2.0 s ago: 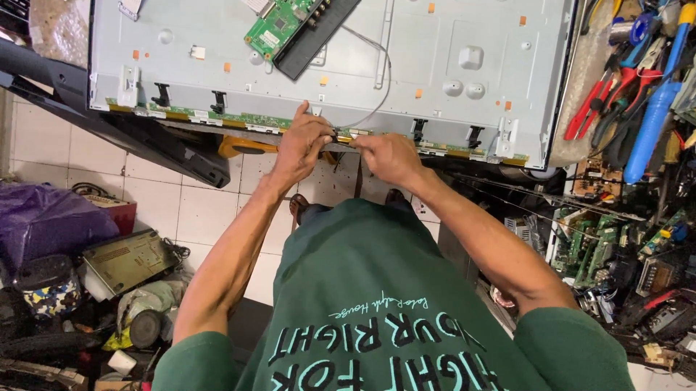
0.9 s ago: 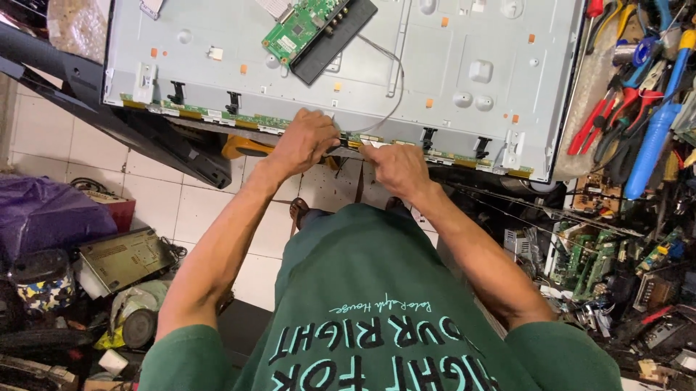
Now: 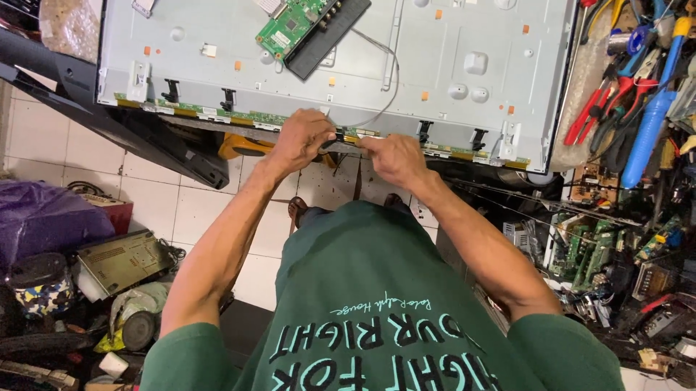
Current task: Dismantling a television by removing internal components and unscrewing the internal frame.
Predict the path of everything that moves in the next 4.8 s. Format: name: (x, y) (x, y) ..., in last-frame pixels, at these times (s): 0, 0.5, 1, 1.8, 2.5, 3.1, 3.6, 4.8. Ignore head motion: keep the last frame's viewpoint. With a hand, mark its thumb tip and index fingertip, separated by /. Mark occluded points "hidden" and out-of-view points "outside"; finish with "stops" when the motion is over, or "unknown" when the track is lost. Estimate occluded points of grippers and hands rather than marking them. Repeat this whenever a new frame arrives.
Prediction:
small black sensor module on a wire: (339, 136) (340, 137) (342, 137) (344, 135) (312, 135) (311, 136) (310, 138) (319, 137)
left hand: (338, 133)/(333, 139) (338, 136)/(336, 138) (343, 139)/(337, 137) (340, 130)/(341, 133) (299, 132)/(309, 141) (304, 131)/(312, 142) (304, 133)/(313, 140) (321, 142)/(323, 143)
right hand: (372, 149)/(362, 151) (367, 149)/(358, 148) (371, 150)/(363, 152) (372, 146)/(358, 143) (309, 133)/(324, 135) (305, 134)/(317, 132) (306, 131)/(316, 132) (322, 109)/(328, 111)

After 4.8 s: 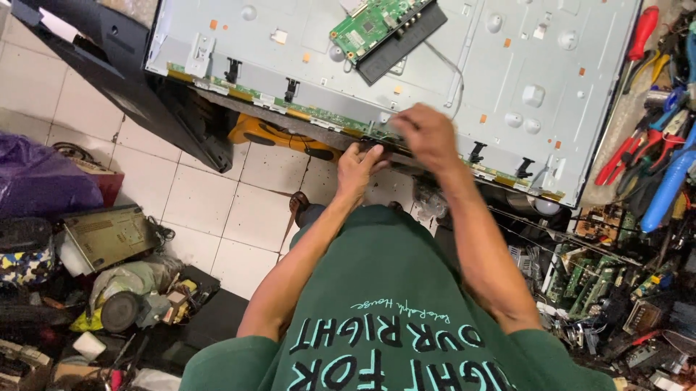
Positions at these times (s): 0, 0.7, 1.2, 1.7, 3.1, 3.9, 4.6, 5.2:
long red-handled screwdriver: (638, 46) (638, 46) (643, 43) outside (550, 92) (569, 111) (554, 108) (576, 120)
small black sensor module on a wire: (372, 144) (391, 142) (397, 143) (391, 143) hidden (383, 151) (380, 145) (381, 145)
left hand: (376, 150)/(372, 150) (376, 148)/(375, 151) (377, 148)/(383, 158) (371, 147)/(379, 152) (397, 148)/(404, 141) (376, 150)/(378, 159) stops
right hand: (390, 119)/(393, 122) (628, 136)/(640, 127) (612, 130)/(615, 126) (517, 124)/(503, 133) (656, 132)/(680, 5) outside/(624, 60) (660, 102)/(583, 71) (671, 140)/(630, 79)

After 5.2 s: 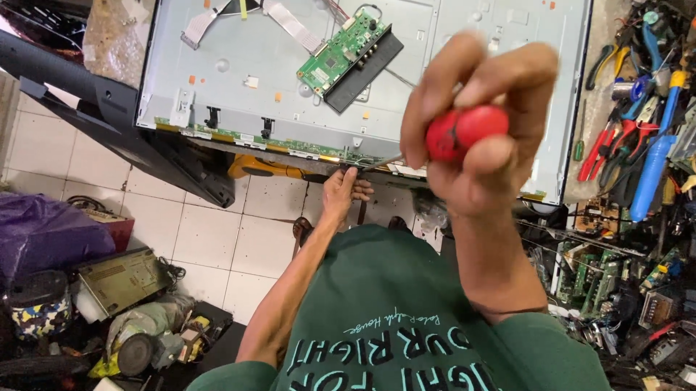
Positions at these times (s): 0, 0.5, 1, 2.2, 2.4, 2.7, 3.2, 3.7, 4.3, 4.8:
long red-handled screwdriver: (446, 141) (437, 118) (447, 122) (580, 104) (564, 109) (527, 102) (497, 123) (471, 132) (413, 126) (390, 124)
tiny black screw: hidden hidden hidden (345, 159) (334, 143) (314, 117) (275, 62) stops
left hand: (355, 169)/(360, 178) (353, 167)/(357, 180) (354, 167)/(359, 178) (336, 162)/(340, 158) (280, 100)/(283, 103) (270, 56)/(270, 50) (312, 154)/(320, 148) (347, 156)/(357, 150) (348, 163)/(359, 160) (360, 173)/(364, 175)
right hand: (489, 156)/(475, 104) (382, 143)/(385, 137) (387, 148)/(389, 139) (472, 129)/(479, 116) (461, 123)/(466, 113) (432, 121)/(434, 113) (404, 139)/(400, 136) (393, 149)/(388, 147) (452, 183)/(480, 60) (441, 119)/(428, 83)

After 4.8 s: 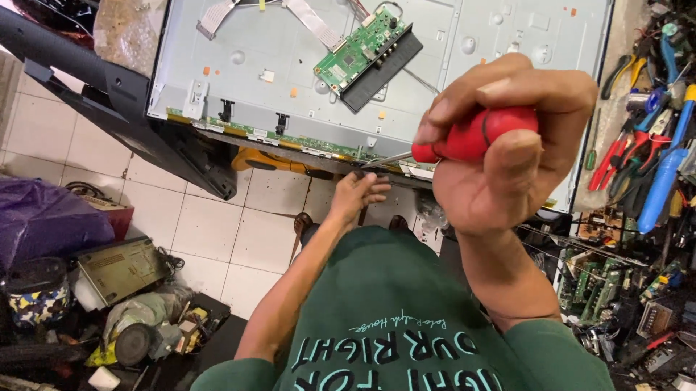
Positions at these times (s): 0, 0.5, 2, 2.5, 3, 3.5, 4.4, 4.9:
long red-handled screwdriver: (457, 140) (505, 157) (490, 179) (484, 152) (405, 149) (415, 152) (563, 135) (672, 174)
left hand: (375, 174)/(377, 176) (375, 171)/(369, 183) (372, 171)/(374, 180) (372, 173)/(372, 181) (371, 174)/(372, 183) (373, 176)/(372, 179) (358, 167)/(361, 163) (300, 66)/(303, 63)
right hand: (523, 141)/(498, 100) (492, 165)/(469, 125) (486, 192)/(423, 123) (514, 122)/(408, 130) (367, 157)/(377, 150) (378, 165)/(374, 162) (445, 152)/(444, 134) (548, 168)/(566, 150)

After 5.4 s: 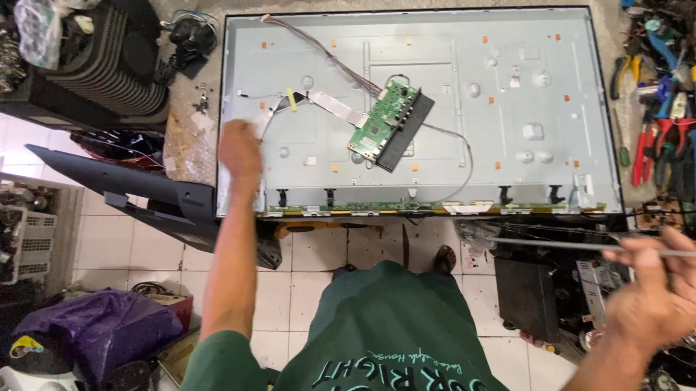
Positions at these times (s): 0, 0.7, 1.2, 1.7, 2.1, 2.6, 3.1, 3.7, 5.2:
long red-handled screwdriver: (642, 251) (622, 259) (662, 127) (636, 101) stops
small black sensor module on a wire: (415, 214) (415, 214) (415, 214) (415, 214) (414, 214) (422, 205) (447, 175) (443, 185) (450, 184)
left hand: (246, 127)/(247, 125) (190, 138)/(196, 146) (237, 135)/(235, 130) (412, 183)/(411, 175) (391, 217)/(400, 223) (392, 217)/(395, 229) (407, 226)/(408, 227) (414, 223)/(415, 226) (392, 150)/(366, 125)
right hand: (646, 251)/(666, 233) (666, 230)/(658, 225) (658, 164)/(663, 153) (653, 131)/(658, 121) (429, 215)/(430, 210) (431, 199)/(432, 201) (453, 173)/(453, 171) (458, 181)/(454, 184) (468, 178)/(464, 181)

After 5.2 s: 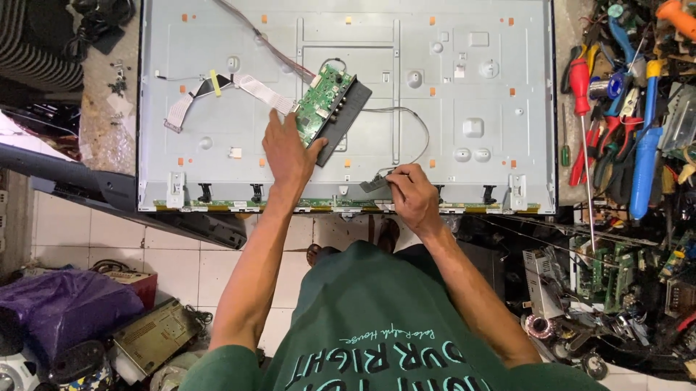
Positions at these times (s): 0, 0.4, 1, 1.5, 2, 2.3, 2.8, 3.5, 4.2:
green main circuit board with black bracket and cables: (329, 112) (326, 110) (326, 110) (325, 110) (319, 106) (333, 114) (343, 115) (319, 85) (345, 66)
small black sensor module on a wire: (373, 185) (375, 182) (374, 179) (380, 172) stops
left hand: (323, 142)/(294, 114) (323, 140)/(311, 125) (368, 180)/(363, 167) (317, 131)/(310, 133) (311, 133)/(307, 134) (327, 141)/(322, 142) (327, 151)/(302, 137) (282, 129)/(274, 110) (269, 120)/(263, 103)
right hand: (393, 178)/(388, 181) (393, 175)/(387, 176) (387, 173)/(383, 177) (394, 166)/(394, 169) (398, 170)/(397, 153) (364, 145)/(363, 132) (368, 134)/(369, 123) (411, 94)/(427, 69) (330, 81)/(348, 43)

